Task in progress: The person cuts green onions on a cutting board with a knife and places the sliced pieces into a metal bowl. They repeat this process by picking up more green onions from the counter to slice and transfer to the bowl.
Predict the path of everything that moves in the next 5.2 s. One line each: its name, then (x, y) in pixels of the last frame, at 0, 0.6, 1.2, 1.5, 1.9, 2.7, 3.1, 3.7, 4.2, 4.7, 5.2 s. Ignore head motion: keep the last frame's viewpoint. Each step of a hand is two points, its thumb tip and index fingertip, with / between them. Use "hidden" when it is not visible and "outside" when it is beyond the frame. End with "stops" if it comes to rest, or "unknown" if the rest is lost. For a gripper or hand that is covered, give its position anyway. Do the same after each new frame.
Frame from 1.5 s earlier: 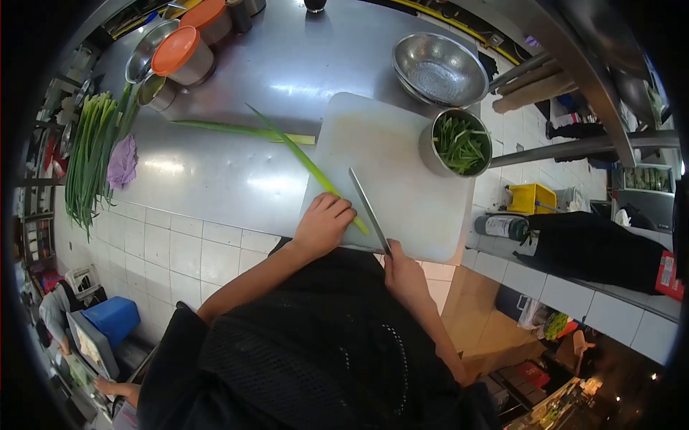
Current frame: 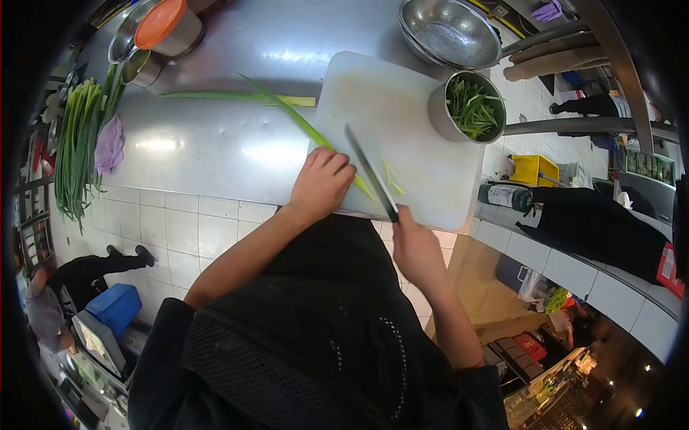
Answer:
kitchen knife: (372, 174) (360, 170) (391, 173) (365, 190) (359, 178) (367, 193) (353, 172) (343, 170) (397, 173) (348, 171) (345, 162)
green onion stalk: (312, 132) (310, 131) (311, 137) (312, 140) (309, 139) (319, 148) (311, 144) (307, 140) (322, 152) (321, 152) (319, 147)
pile of green onion slices: (392, 178) (392, 178) (392, 178) (392, 178) (392, 178) (392, 178) (392, 178) (392, 178) (424, 175) (449, 179) (449, 179)
left hand: (348, 179)/(351, 172) (346, 177)/(349, 169) (337, 173)/(341, 163) (341, 178)/(346, 167) (341, 176)/(344, 166) (342, 179)/(346, 171) (340, 178)/(344, 169) (335, 178)/(340, 167) (337, 179)/(344, 168) (338, 181)/(344, 169) (334, 175)/(338, 163)
right hand: (399, 227)/(402, 212) (386, 222)/(390, 209) (408, 218)/(413, 211) (398, 253)/(396, 231) (386, 230)/(389, 215) (400, 249)/(399, 227) (385, 235)/(384, 215) (372, 232)/(372, 214) (412, 230)/(414, 212) (380, 231)/(381, 209) (370, 213)/(372, 197)

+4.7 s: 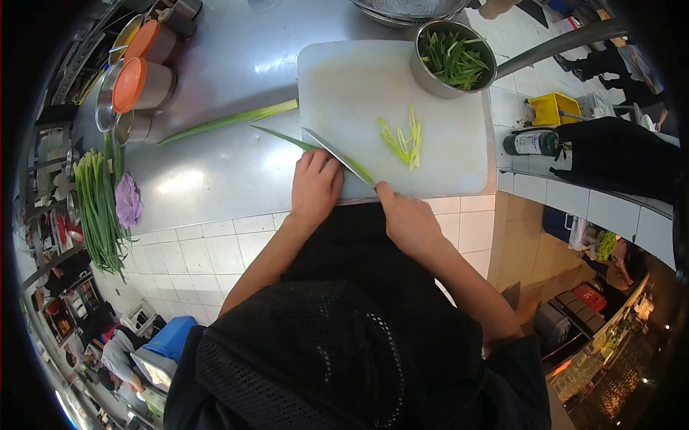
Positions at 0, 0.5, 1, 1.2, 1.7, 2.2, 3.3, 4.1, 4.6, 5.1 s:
kitchen knife: (343, 160) (338, 153) (358, 183) (344, 167) (327, 153) (356, 179) (323, 148) (350, 149) (342, 165) (317, 154)
green onion stalk: (312, 149) (308, 146) (311, 151) (304, 149) (309, 150) (323, 162) (316, 157) (331, 160) (325, 157) (316, 155)
left hand: (338, 172)/(340, 160) (332, 168)/(332, 156) (336, 174)/(338, 161) (334, 175)/(337, 161) (330, 173)/(331, 159) (336, 178)/(338, 167) (330, 179)/(333, 166) (333, 171)/(335, 161) (333, 174)/(335, 164) (324, 172)/(327, 161)
right hand: (394, 212)/(388, 189) (378, 196)/(376, 180) (403, 237)/(401, 218) (393, 219)/(390, 202) (371, 197)/(370, 181) (401, 224)/(397, 200) (364, 194)/(363, 177) (391, 202)/(387, 184) (380, 220)/(379, 203) (363, 205)/(359, 187)

